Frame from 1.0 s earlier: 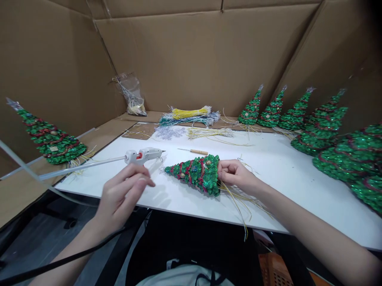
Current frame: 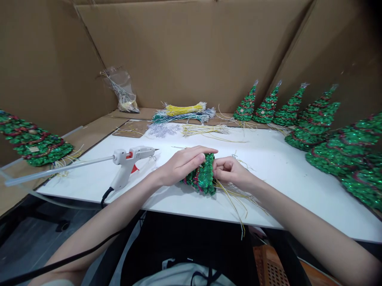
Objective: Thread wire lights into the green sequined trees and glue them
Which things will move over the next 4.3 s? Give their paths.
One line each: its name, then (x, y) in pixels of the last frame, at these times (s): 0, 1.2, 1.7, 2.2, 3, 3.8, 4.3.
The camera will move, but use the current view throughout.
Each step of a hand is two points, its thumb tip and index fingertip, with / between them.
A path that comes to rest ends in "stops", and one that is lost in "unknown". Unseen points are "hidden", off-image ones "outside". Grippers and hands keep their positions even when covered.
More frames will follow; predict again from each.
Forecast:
left hand: (206, 157)/(219, 153) (207, 159)/(218, 155) (207, 162)/(220, 155) (205, 164)/(221, 154) (206, 164)/(221, 155) (207, 166)/(219, 157) (207, 167)/(220, 157)

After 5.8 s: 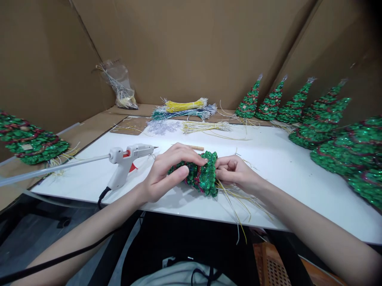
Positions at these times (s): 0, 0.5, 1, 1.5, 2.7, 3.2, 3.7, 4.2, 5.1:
wooden-handled awl: (195, 148) (195, 148) (195, 148) (195, 148) (195, 148) (195, 148) (195, 148) (195, 147) (182, 110)
left hand: (189, 171)/(204, 166) (187, 182)/(201, 174) (183, 185)/(200, 174) (185, 187)/(199, 173) (188, 191)/(201, 171) (198, 197)/(211, 182) (195, 196)/(211, 182) (194, 145)/(195, 147) (195, 118)/(195, 116)
right hand: (211, 178)/(213, 177) (217, 170)/(216, 174) (214, 168)/(215, 177) (214, 169)/(220, 177) (215, 169)/(219, 176) (214, 167)/(218, 176) (214, 168)/(222, 176) (218, 167)/(222, 175) (218, 165)/(226, 174)

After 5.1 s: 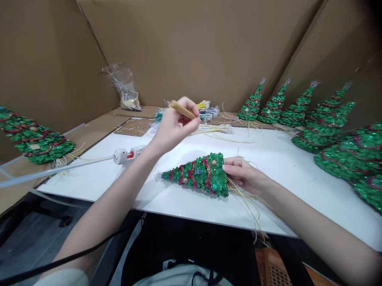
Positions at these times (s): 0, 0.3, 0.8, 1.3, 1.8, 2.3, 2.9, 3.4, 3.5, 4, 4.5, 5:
wooden-handled awl: (186, 113) (178, 132) (194, 133) (196, 133) stops
left hand: (198, 121)/(198, 119) (207, 135)/(213, 135) (216, 141)/(206, 156) (216, 146)/(207, 159) (219, 146)/(204, 158) (219, 146)/(206, 161) (219, 146)/(207, 159) (219, 146)/(207, 160) stops

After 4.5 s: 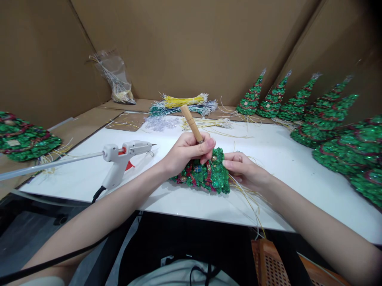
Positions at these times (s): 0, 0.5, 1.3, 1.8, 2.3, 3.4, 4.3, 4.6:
wooden-handled awl: (195, 129) (194, 129) (171, 121) (173, 119) (178, 132) (200, 143) (211, 163) (214, 166)
left hand: (218, 142)/(206, 158) (217, 141)/(205, 159) (197, 120)/(208, 130) (194, 121)/(201, 127) (196, 132)/(197, 127) (218, 155)/(221, 134) (211, 159)/(205, 165) (208, 156)/(205, 168)
right hand: (221, 164)/(229, 173) (221, 164)/(223, 173) (220, 163)/(218, 173) (220, 164)/(228, 174) (220, 164)/(227, 174) (221, 164)/(223, 173) (222, 164)/(227, 173) (222, 164)/(229, 172)

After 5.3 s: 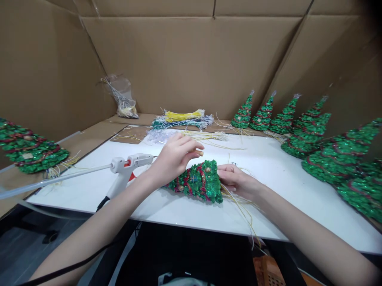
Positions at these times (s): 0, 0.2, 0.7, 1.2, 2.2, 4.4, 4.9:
green sequined tree with red garland: (198, 181) (197, 181) (197, 181) (198, 182) (199, 184) (209, 185) (210, 186)
yellow and white wire light: hidden hidden hidden hidden hidden (147, 200) (149, 208)
right hand: (216, 173)/(223, 183) (215, 167)/(230, 179) (215, 167)/(230, 179) (216, 176)/(227, 182) (224, 190)/(232, 187) (225, 190)/(227, 195) (226, 191)/(230, 194)

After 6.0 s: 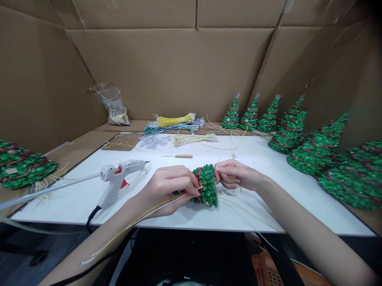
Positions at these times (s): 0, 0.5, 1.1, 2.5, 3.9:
yellow and white wire light: (138, 218) (141, 217) (144, 217) (141, 215) (153, 198)
left hand: (198, 191)/(198, 198) (200, 191)/(197, 194) (201, 192)/(200, 196) (199, 189)/(205, 183) (188, 186)/(193, 184)
right hand: (217, 170)/(218, 182) (218, 181)/(222, 189) (216, 190)/(218, 192) (215, 189)/(211, 193) (215, 190)/(211, 194)

